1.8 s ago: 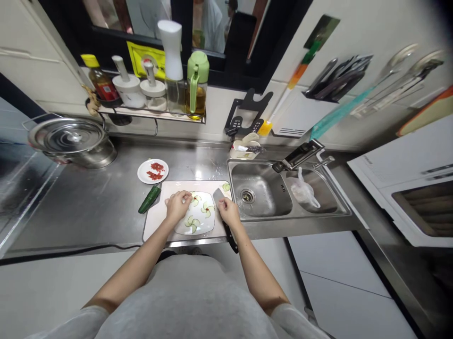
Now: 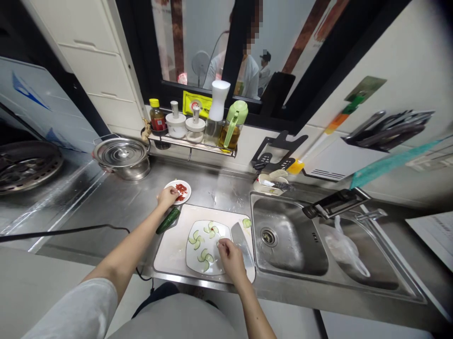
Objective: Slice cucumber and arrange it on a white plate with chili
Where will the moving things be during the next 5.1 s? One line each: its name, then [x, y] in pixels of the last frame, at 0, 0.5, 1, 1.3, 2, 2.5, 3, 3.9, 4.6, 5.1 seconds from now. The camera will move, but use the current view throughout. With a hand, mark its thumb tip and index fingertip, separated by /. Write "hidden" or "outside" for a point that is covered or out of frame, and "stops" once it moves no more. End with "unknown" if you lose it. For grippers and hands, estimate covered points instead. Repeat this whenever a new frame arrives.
red chili piece: [179, 194] [201, 229] [204, 253] [204, 253] [204, 258] hidden hidden hidden [202, 259] [202, 259]
left hand: [180, 194]/[177, 193] [202, 230]/[200, 227] [206, 252]/[203, 250] [205, 254]/[202, 251] [198, 254]/[199, 251] [203, 254]/[202, 254] [204, 254]/[202, 254] [203, 255]/[201, 255] [195, 243]/[195, 241] [191, 260]/[197, 260]
right hand: [220, 244]/[218, 244] [216, 246]/[213, 244] [207, 255]/[205, 256] [207, 254]/[205, 254] [207, 259]/[205, 261] [206, 257]/[206, 260] [208, 264]/[208, 266] [205, 257]/[205, 259] [214, 253]/[212, 253] [210, 254]/[205, 252]

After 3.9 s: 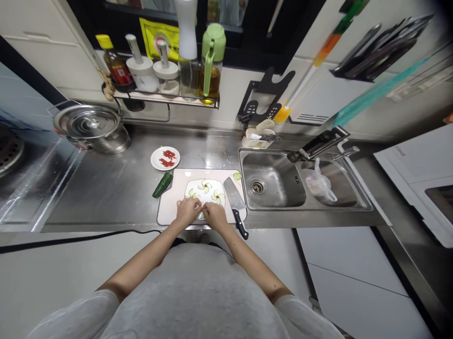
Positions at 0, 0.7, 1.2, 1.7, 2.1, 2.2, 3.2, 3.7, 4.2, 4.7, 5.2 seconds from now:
left hand: [202, 206]/[200, 207] [193, 198]/[193, 197] [192, 211]/[198, 211] [193, 212]/[199, 212] [193, 213]/[199, 213] [193, 211]/[199, 210] [199, 209]/[204, 204] [203, 211]/[204, 204] [201, 210]/[202, 209] stops

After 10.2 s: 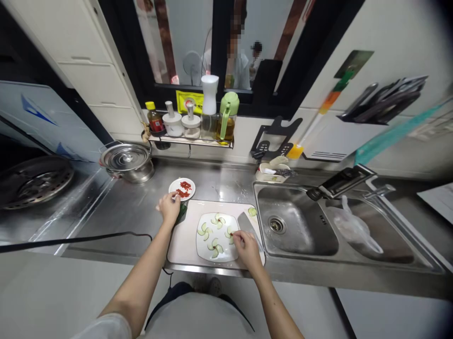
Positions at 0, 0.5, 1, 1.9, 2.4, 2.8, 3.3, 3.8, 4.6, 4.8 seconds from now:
red chili piece: hidden hidden hidden [202, 198] [211, 218] [219, 221] hidden hidden hidden hidden
left hand: [178, 195]/[178, 193] [183, 186]/[186, 185] [182, 186]/[184, 186] [201, 198]/[199, 196] [209, 218]/[210, 215] [196, 208]/[197, 203] [178, 187]/[180, 182] [180, 189]/[180, 185] [178, 196]/[180, 187] [179, 195]/[181, 191]
right hand: [236, 235]/[233, 236] [236, 233]/[233, 235] [235, 232]/[232, 233] [231, 224]/[227, 224] [213, 222]/[212, 222] [222, 219]/[220, 220] [215, 221]/[214, 221] [214, 221]/[213, 222] [206, 230]/[205, 232] [206, 230]/[205, 232]

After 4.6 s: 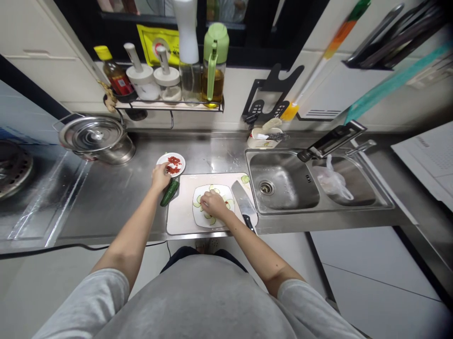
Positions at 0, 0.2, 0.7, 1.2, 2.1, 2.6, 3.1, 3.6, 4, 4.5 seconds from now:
red chili piece: hidden [169, 169] [198, 197] hidden hidden [200, 203] stops
left hand: [168, 173]/[170, 163] [169, 172]/[171, 167] [197, 200]/[197, 196] [199, 202]/[198, 198] [199, 202]/[198, 199] [193, 198]/[193, 196] [191, 218]/[187, 212] [198, 220]/[194, 212] [199, 223]/[194, 213] [200, 235]/[191, 215]
right hand: [203, 202]/[202, 204] [203, 202]/[202, 204] [202, 202]/[202, 203] [203, 202]/[203, 203] [203, 202]/[204, 203] [213, 195]/[211, 197] [246, 214]/[246, 207] [232, 218]/[233, 212] [234, 219]/[238, 214] [244, 228]/[247, 221]

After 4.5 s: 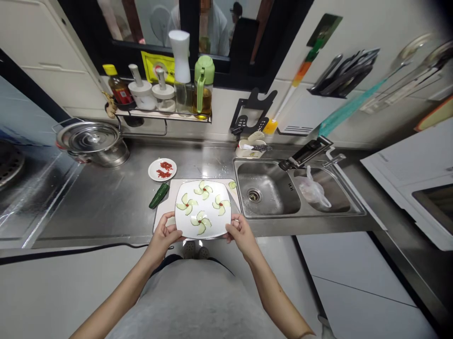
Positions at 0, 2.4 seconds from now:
left hand: [184, 229]/[178, 213] [200, 221]/[202, 219]

